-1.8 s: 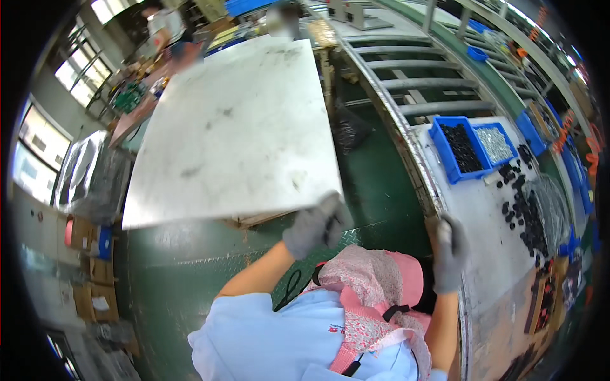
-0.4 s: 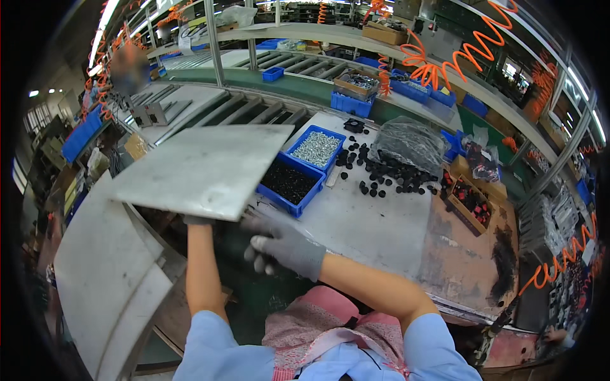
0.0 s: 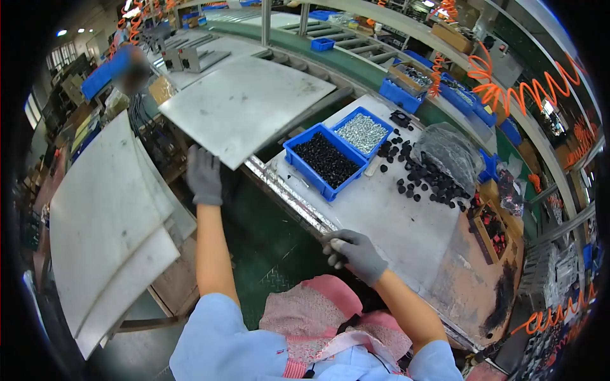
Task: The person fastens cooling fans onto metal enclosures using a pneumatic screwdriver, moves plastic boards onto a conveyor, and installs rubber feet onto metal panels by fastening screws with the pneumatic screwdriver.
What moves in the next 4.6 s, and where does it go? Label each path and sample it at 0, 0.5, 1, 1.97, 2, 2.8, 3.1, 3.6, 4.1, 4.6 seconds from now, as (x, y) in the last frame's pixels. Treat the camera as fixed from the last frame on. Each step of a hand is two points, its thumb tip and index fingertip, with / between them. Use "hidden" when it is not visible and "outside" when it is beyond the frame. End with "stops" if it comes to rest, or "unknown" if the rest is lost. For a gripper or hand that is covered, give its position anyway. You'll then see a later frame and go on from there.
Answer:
white plastic board: (246, 105) (254, 99) (260, 83) hidden hidden hidden (321, 113) stops
gray vented metal panel: hidden hidden hidden hidden hidden hidden hidden (429, 379) (458, 261) (445, 228)
gray vented metal panel: hidden hidden hidden outside outside outside outside outside (468, 292) (454, 293)
left hand: (197, 152)/(202, 144) (252, 150)/(232, 135) (253, 132)/(240, 117) (252, 139)/(254, 133) (254, 140)/(256, 135) (252, 143)/(255, 135) (255, 147)/(258, 139) (265, 157)/(269, 151) (427, 247)/(432, 232) (404, 232)/(409, 222)
right hand: (337, 241)/(329, 238) (396, 269)/(395, 263) (396, 272)/(396, 266) (393, 326)/(403, 319) (394, 338)/(405, 331) outside outside outside (456, 300)/(467, 289) (487, 299)/(499, 276)

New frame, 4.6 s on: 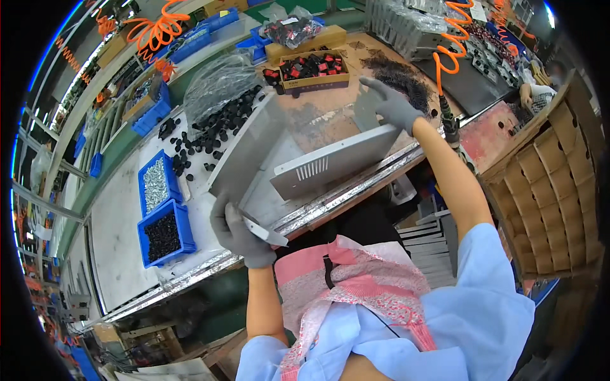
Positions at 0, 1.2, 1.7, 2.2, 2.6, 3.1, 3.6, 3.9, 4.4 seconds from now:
gray vented metal panel: (246, 152) (266, 179) (301, 182) (285, 158) (296, 173) (296, 173) (298, 175) (288, 185) (297, 176)
gray vented metal panel: (335, 160) (351, 176) (381, 123) (366, 168) (368, 147) (359, 145) (348, 151) (335, 161) (348, 143)
left hand: (228, 207)/(225, 193) (323, 213)/(319, 201) (365, 220)/(365, 205) (316, 194)/(328, 181) (353, 186)/(362, 186) (348, 192)/(341, 184) (322, 220)/(307, 197) (325, 231)/(310, 201) (324, 230)/(310, 200)
right hand: (380, 108)/(362, 83) (409, 150)/(406, 140) (412, 117)/(410, 92) (392, 236)/(379, 231) (397, 209)/(394, 198) (379, 202)/(384, 197) (386, 196)/(394, 154) (377, 206)/(377, 164) (351, 189)/(346, 170)

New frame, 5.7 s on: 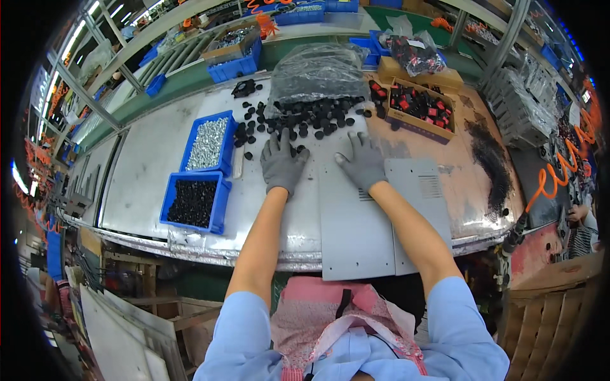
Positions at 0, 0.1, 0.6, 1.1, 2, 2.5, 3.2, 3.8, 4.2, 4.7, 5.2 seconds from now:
black rubber foot: hidden hidden hidden hidden (385, 164) (376, 172) stops
black rubber foot: hidden hidden hidden hidden (302, 136) (311, 153) (324, 177) (336, 176) stops
black rubber foot: hidden hidden hidden hidden hidden hidden hidden (431, 177) (445, 168) (436, 174) (425, 181)
black rubber foot: hidden hidden hidden hidden hidden hidden hidden (305, 208) (305, 208) (307, 229) hidden
left hand: (307, 152)/(284, 130) (309, 148)/(291, 126) (303, 144)/(295, 124) (290, 140)/(280, 127) (306, 135)/(301, 127) (339, 175)/(338, 172) (333, 179)/(331, 173) (292, 161)/(302, 163) (282, 190)/(285, 188) (318, 236)/(312, 227) (355, 230)/(345, 220)
right hand: (341, 157)/(352, 134) (330, 144)/(345, 117) (318, 138)/(320, 122) (329, 135)/(325, 127) (391, 166)/(389, 168) (380, 166)/(383, 164) (390, 163)/(389, 161) (433, 165)/(426, 159) (443, 170)/(443, 162) (419, 174)/(419, 165) (415, 195)/(417, 186)

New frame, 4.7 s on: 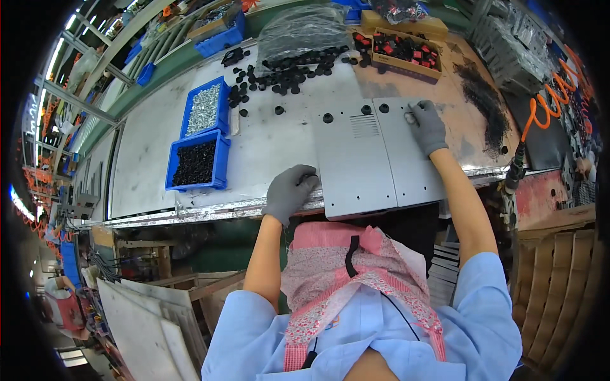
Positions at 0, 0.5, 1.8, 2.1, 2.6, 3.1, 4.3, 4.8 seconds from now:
pneumatic screwdriver: (514, 175) (514, 175) (514, 175) (514, 175) (514, 175) (514, 175) (525, 183) (528, 173)
black rubber foot: (428, 110) (416, 115) stops
black rubber foot: (307, 177) hidden (328, 165) hidden hidden hidden (297, 120) (297, 120)
left hand: (317, 179)/(310, 172) (353, 169)/(342, 161) (334, 170)/(323, 161) (381, 163)/(380, 155) (406, 169)/(405, 163) (334, 113)/(328, 103) (219, 96)/(210, 97) (210, 95)/(209, 100)
right hand: (411, 114)/(411, 106) (409, 133)/(410, 124) (380, 169)/(383, 155) (423, 140)/(418, 137) (437, 157)/(431, 142) (426, 166)/(413, 149) (528, 174)/(530, 172) (519, 175)/(525, 165)

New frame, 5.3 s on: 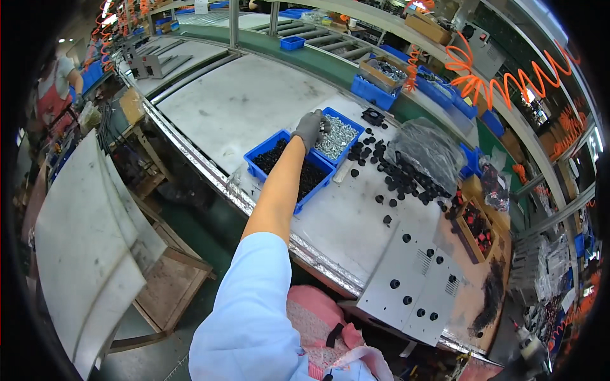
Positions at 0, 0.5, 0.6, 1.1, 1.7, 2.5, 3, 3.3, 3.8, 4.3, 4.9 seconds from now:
pneumatic screwdriver: (530, 351) (488, 353) (486, 357) (483, 370) (482, 367) (478, 358) (477, 354) (484, 343) (485, 257) (464, 212) (474, 231)
handful of silver screws: (321, 125) (323, 126) (327, 126) (321, 122) (368, 218) (390, 309) (392, 305) (395, 267) hidden hidden hidden
left hand: (323, 112)/(329, 121) (322, 109)/(326, 114) (320, 110)/(325, 114) (314, 107)/(320, 108) (378, 206)/(382, 204) (409, 287)/(406, 305) (411, 285)/(405, 300) (413, 264)/(411, 262) (406, 238)/(403, 226) stops
right hand: (538, 366)/(549, 353) (498, 351)/(509, 326) (494, 356)/(507, 332) (478, 367)/(496, 346) (472, 365)/(491, 344) (456, 363)/(481, 338) (453, 365)/(485, 336) (473, 348)/(498, 324) (458, 240)/(467, 231) (434, 210)/(439, 204) (441, 228)/(450, 215)

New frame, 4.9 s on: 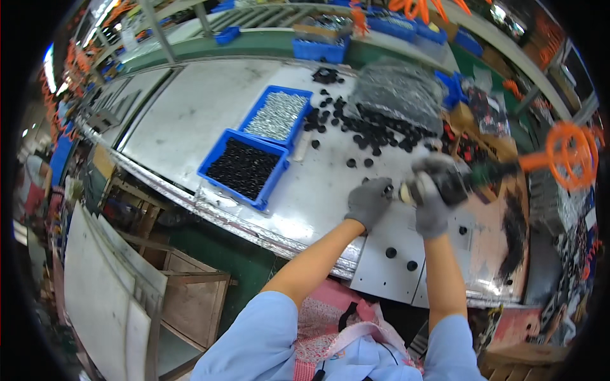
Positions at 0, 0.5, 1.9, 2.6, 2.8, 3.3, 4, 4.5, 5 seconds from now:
pneumatic screwdriver: (453, 183) (488, 314) (483, 356) (496, 350) (502, 341) (515, 294) (478, 186) (483, 202) (505, 331)
black rubber foot: (427, 207) (427, 207) (427, 207) (427, 207) (427, 207) (422, 192) hidden hidden (428, 202)
handful of silver screws: hidden (383, 221) (399, 283) (402, 280) (404, 268) hidden hidden hidden (407, 219)
left hand: (391, 193)/(387, 181) (388, 201)/(397, 200) (417, 261)/(416, 280) (423, 257)/(425, 276) (427, 251)/(432, 259) (424, 199)/(419, 189) (427, 207)/(422, 201) (426, 204)/(424, 198) (410, 201)/(417, 200)
right hand: (418, 179)/(425, 160) (467, 309)/(491, 277) (459, 355)/(491, 326) (469, 358)/(506, 323) (486, 349)/(517, 312) (500, 277)/(519, 249) (455, 179)/(461, 169) (460, 191)/(470, 177) (484, 322)/(508, 300)

